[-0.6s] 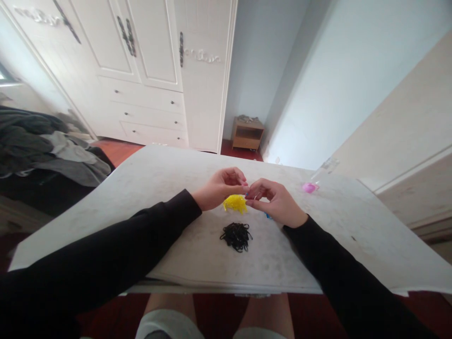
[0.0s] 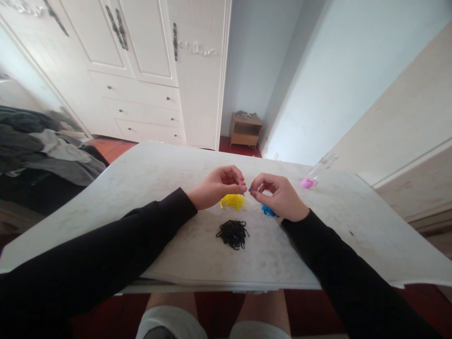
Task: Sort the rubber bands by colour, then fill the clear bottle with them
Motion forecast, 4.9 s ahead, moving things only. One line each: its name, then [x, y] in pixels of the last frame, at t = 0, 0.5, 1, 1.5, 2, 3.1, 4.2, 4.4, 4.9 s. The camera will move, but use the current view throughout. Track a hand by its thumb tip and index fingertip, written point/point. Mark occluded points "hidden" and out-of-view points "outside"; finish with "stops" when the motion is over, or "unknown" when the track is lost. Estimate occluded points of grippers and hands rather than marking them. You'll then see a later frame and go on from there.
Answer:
single pink rubber band: [243, 186] [244, 187] [245, 187] [245, 191] [250, 191] [250, 193] [246, 187] [245, 187] [231, 171]
left hand: [250, 190]/[240, 182] [251, 193]/[241, 185] [252, 194]/[241, 187] [252, 199]/[242, 190] [252, 197]/[244, 190] [253, 200]/[244, 194] [252, 188]/[243, 186] [251, 186]/[242, 185] [231, 171]/[229, 172]
right hand: [251, 192]/[255, 194] [272, 197]/[273, 197] [260, 192]/[265, 195] [248, 201]/[248, 203] [253, 192]/[255, 199] [249, 195]/[255, 199] [254, 192]/[249, 194] [254, 190]/[249, 193] [252, 195]/[250, 197]

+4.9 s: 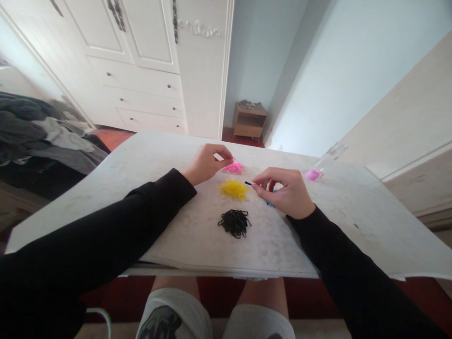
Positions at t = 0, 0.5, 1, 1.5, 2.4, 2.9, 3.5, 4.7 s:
clear plastic bottle: [330, 156] [330, 156] [330, 156] [330, 156] [334, 147] [245, 154] [231, 159] [241, 162]
single black rubber band: [249, 184] [247, 190] [241, 213] hidden hidden hidden hidden hidden
bunch of red rubber bands: hidden hidden hidden hidden hidden hidden [276, 170] [277, 159]
left hand: [234, 161]/[232, 161] [230, 157]/[230, 160] [227, 153]/[227, 158] [228, 154]/[228, 159] [229, 153]/[229, 157] [245, 166]/[244, 147] [236, 163]/[239, 149] [239, 170]/[244, 157]
right hand: [255, 185]/[253, 187] [253, 189]/[251, 190] [243, 216]/[241, 213] [257, 190]/[257, 186] [327, 148]/[352, 134] [245, 163]/[256, 137] [277, 177]/[274, 170] [274, 160]/[277, 158]

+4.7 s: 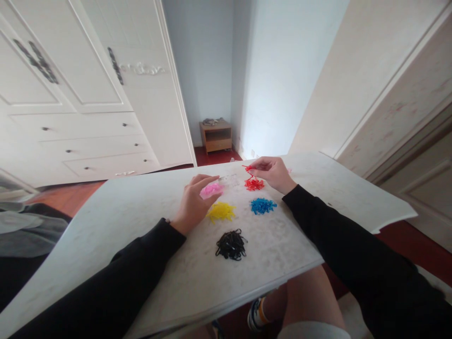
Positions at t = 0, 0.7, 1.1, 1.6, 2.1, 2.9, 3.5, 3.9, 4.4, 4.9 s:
clear plastic bottle: [220, 184] [221, 184] [220, 185] [219, 185] [222, 187] [222, 188] [221, 187] [222, 188] [213, 177] [218, 181]
bunch of red rubber bands: [249, 170] [250, 169] [242, 173] [240, 178] [239, 180] [238, 181] [236, 181] [235, 183] [213, 188] [210, 192]
right hand: [248, 173]/[249, 170] [248, 171]/[250, 169] [243, 175]/[247, 171] [238, 180]/[239, 177] [238, 181]/[240, 181] [239, 180]/[242, 180] [246, 182]/[237, 184] [241, 179]/[241, 179] [252, 168]/[248, 170] [254, 181]/[253, 177]

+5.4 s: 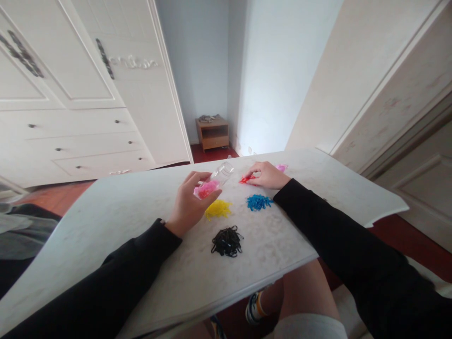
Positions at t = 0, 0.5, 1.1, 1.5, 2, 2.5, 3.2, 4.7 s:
bunch of red rubber bands: [246, 178] [246, 169] [244, 169] [243, 170] [241, 177] [238, 179] [233, 181] [229, 184]
right hand: [248, 181]/[243, 180] [247, 172]/[244, 170] [244, 172]/[245, 170] [243, 174]/[245, 170] [242, 183]/[243, 176] [237, 182]/[242, 178] [233, 181]/[239, 178] [235, 169]/[242, 166]

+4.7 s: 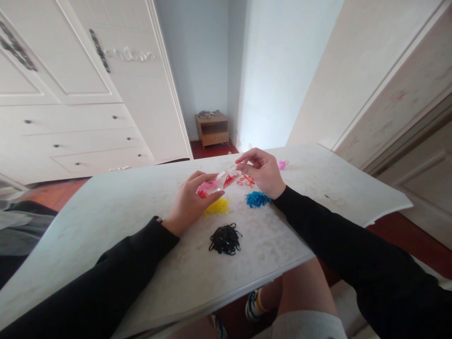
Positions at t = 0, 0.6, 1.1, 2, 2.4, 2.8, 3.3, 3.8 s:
clear plastic bottle: [218, 182] [209, 169] [205, 170] [213, 176] [215, 182] stops
small bunch of red rubber bands: hidden hidden [252, 175] [250, 172] [247, 169] [240, 174] [237, 177] [233, 178]
left hand: [223, 190]/[220, 178] [213, 179]/[209, 171] [212, 178]/[205, 171] [218, 185]/[212, 175] [219, 189]/[216, 176] stops
right hand: [234, 165]/[241, 161] [250, 149]/[250, 153] [254, 176]/[250, 170] [251, 174]/[252, 172] [246, 172]/[251, 167] [241, 177]/[244, 173] [238, 180]/[241, 177] [237, 179]/[237, 178]

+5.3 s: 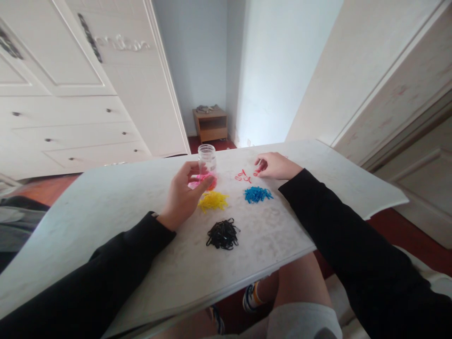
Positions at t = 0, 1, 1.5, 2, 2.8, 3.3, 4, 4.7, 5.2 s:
clear plastic bottle: [208, 168] [214, 179] [214, 180] [214, 179] [207, 167] [209, 169] [211, 170] stops
pinch of red rubber bands: [257, 172] [240, 171] [223, 181] hidden hidden hidden hidden hidden hidden
left hand: [214, 177]/[206, 170] [217, 187]/[214, 175] [218, 189]/[216, 176] [218, 187]/[214, 175] [212, 176]/[206, 169] [213, 177]/[207, 172] stops
right hand: [260, 176]/[255, 169] [240, 174]/[246, 169] [234, 176]/[240, 169] [236, 167]/[240, 165] [243, 181]/[240, 169] [249, 174]/[245, 170] [246, 175]/[244, 169] [255, 177]/[252, 175] [254, 180]/[253, 178]

